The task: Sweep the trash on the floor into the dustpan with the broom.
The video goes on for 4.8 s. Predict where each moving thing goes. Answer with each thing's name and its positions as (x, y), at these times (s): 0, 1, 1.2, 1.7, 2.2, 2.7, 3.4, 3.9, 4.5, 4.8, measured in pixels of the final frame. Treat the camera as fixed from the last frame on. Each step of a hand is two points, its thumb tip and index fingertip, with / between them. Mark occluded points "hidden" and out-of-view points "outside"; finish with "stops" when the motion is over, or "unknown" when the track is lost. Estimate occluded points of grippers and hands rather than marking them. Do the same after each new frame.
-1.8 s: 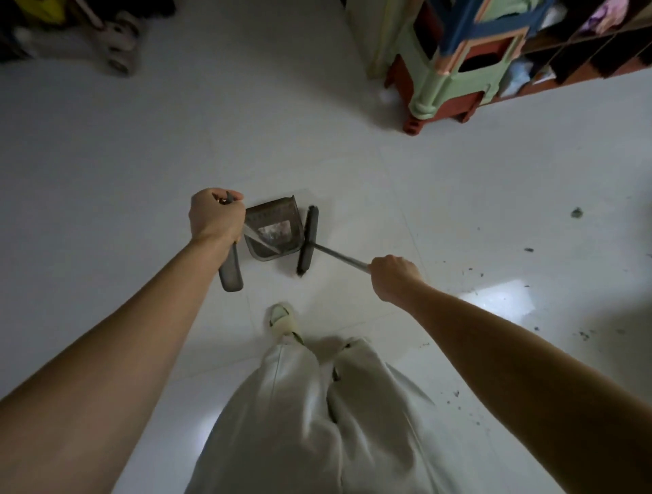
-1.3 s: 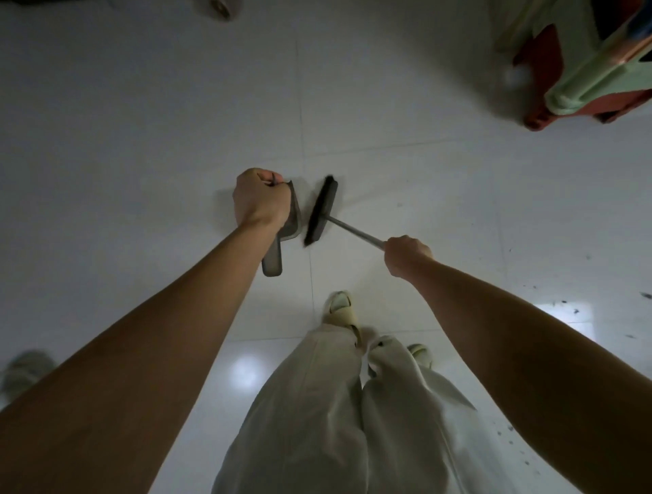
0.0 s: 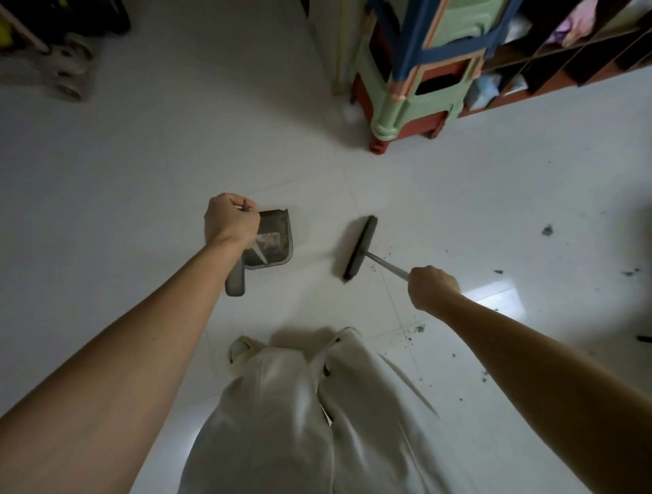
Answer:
gray long-handled dustpan: (269, 240) (399, 217) (395, 185) (366, 124) (352, 101) (268, 67) (315, 82) (438, 108) (566, 162) (550, 157)
broom with dark bristles: (362, 250) (445, 259) (404, 214) (414, 194) (404, 122) (328, 68) (364, 127) (479, 164) (543, 202) (557, 245)
left hand: (243, 213)/(254, 203) (389, 176)/(400, 176) (390, 144)/(397, 144) (387, 93)/(395, 93) (354, 64)/(355, 71) (305, 54)/(310, 53) (361, 77)/(361, 74) (485, 103)/(486, 101) (569, 135)/(588, 133) (576, 122)/(584, 125)
right hand: (420, 282)/(418, 282) (502, 328)/(491, 323) (462, 286)/(453, 282) (438, 244)/(433, 245) (437, 177)/(434, 176) (368, 125)/(365, 129) (417, 174)/(411, 174) (524, 227)/(512, 226) (576, 270)/(561, 269) (587, 299)/(572, 299)

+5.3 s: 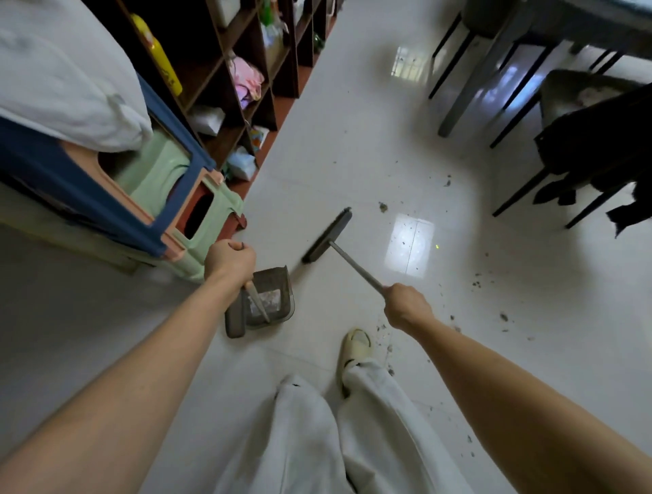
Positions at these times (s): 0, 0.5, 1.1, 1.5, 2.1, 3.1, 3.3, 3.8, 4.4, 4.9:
gray long-handled dustpan: (267, 298) (265, 251) (272, 194) (304, 185) (283, 178) (346, 153) (344, 166) (344, 203) (366, 304) (400, 362)
broom with dark bristles: (328, 236) (248, 215) (348, 196) (313, 143) (273, 156) (356, 193) (379, 212) (357, 243) (428, 359) (400, 406)
left hand: (243, 253)/(251, 251) (249, 227)/(258, 222) (307, 166)/(308, 173) (288, 164)/(293, 162) (266, 163)/(272, 159) (336, 129)/(349, 127) (341, 141)/(354, 140) (353, 170)/(365, 176) (389, 258)/(400, 263) (422, 321)/(433, 329)
right hand: (394, 298)/(387, 292) (315, 234)/(309, 236) (399, 202)/(395, 206) (366, 189)/(359, 191) (322, 174)/(318, 177) (416, 223)/(408, 225) (424, 253)/(418, 255) (410, 306)/(405, 304) (469, 437)/(461, 426) outside

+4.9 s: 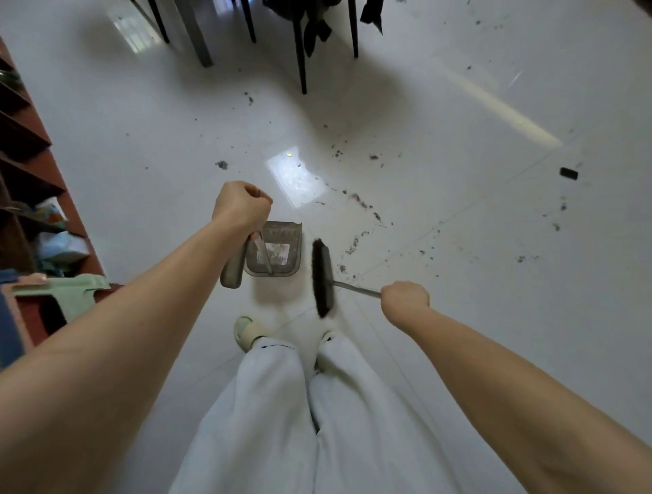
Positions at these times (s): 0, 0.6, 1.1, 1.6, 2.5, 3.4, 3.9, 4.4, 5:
gray long-handled dustpan: (274, 251) (223, 225) (24, 190) outside outside (44, 84) (142, 92) (234, 66) (280, 67)
broom with dark bristles: (323, 279) (256, 187) (62, 145) outside (38, 88) (131, 108) (204, 108) (288, 96) (369, 118)
left hand: (257, 207)/(270, 205) (171, 176)/(184, 174) outside outside outside (16, 61)/(35, 56) (123, 68)/(138, 63) (213, 28)/(225, 28) (268, 23)/(278, 30)
right hand: (401, 299)/(393, 299) (328, 214)/(323, 217) (139, 146)/(147, 154) (54, 114)/(62, 123) (104, 76)/(111, 86) (200, 103)/(203, 113) (267, 120)/(268, 126) (352, 104)/(351, 112) (407, 120)/(406, 130)

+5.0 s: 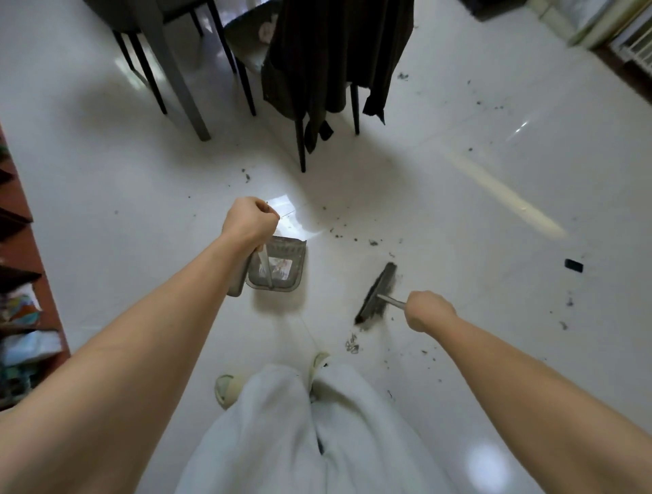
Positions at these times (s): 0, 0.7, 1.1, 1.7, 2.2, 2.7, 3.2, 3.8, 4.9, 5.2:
gray long-handled dustpan: (276, 265) (88, 249) outside outside outside outside outside (25, 156) (103, 116) (111, 106)
broom with dark bristles: (376, 294) (159, 215) (9, 188) outside outside (21, 135) (63, 147) (134, 141) (182, 82) (209, 98)
left hand: (264, 221)/(275, 221) (18, 211)/(30, 202) outside outside outside outside (3, 143)/(5, 134) (77, 127)/(75, 118) (143, 73)/(144, 79) (162, 70)/(161, 67)
right hand: (419, 310)/(417, 311) (232, 218)/(232, 221) (104, 189)/(108, 193) (9, 154)/(16, 166) (3, 135)/(13, 144) (80, 126)/(90, 133) (136, 143)/(139, 153) (203, 135)/(203, 144) (234, 108)/(231, 109) (243, 109)/(247, 116)

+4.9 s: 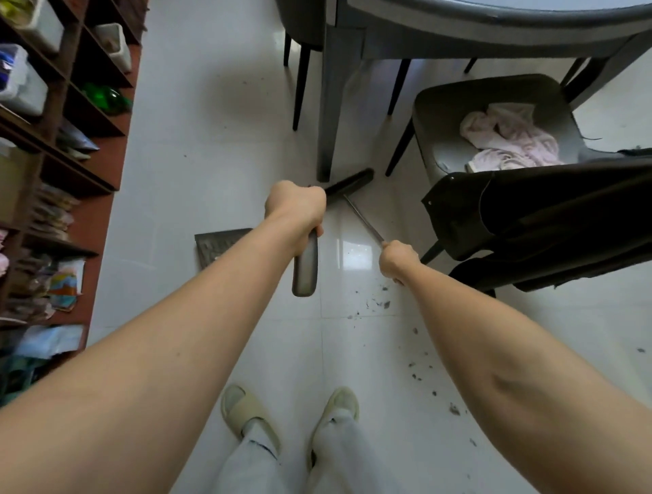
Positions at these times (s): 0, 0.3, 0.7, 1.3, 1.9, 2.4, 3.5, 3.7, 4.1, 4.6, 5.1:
gray long-handled dustpan: (219, 249) (235, 267) (259, 272) (244, 374) (260, 485) outside outside outside outside outside outside
broom with dark bristles: (343, 189) (373, 252) (384, 215) (398, 434) (330, 455) outside outside outside outside outside outside
left hand: (305, 206)/(300, 199) (336, 225)/(338, 225) (349, 254)/(350, 248) (318, 343)/(326, 333) (344, 480)/(363, 461) outside outside outside outside outside outside
right hand: (397, 264)/(386, 247) (417, 306)/(413, 300) (434, 290)/(422, 276) outside outside outside outside outside outside outside outside

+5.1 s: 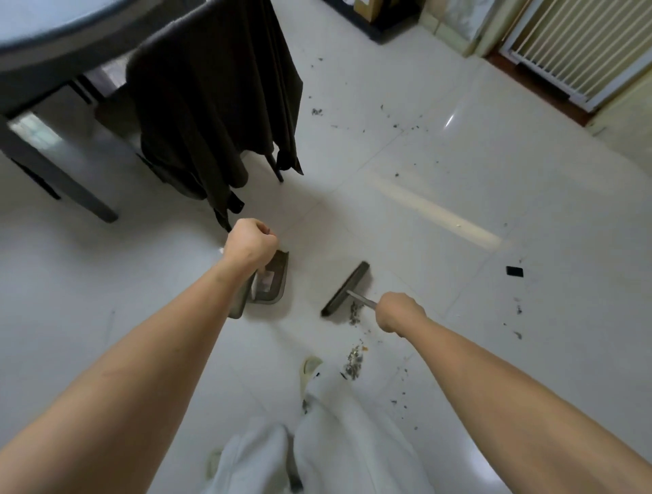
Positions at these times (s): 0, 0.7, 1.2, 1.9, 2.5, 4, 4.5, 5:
gray long-handled dustpan: (265, 279) outside outside outside outside outside outside outside
broom with dark bristles: (345, 289) (34, 450) outside outside outside outside outside outside
left hand: (263, 238)/(272, 242) outside outside outside outside outside outside outside
right hand: (391, 313)/(388, 311) (137, 420)/(114, 438) outside outside outside outside outside outside

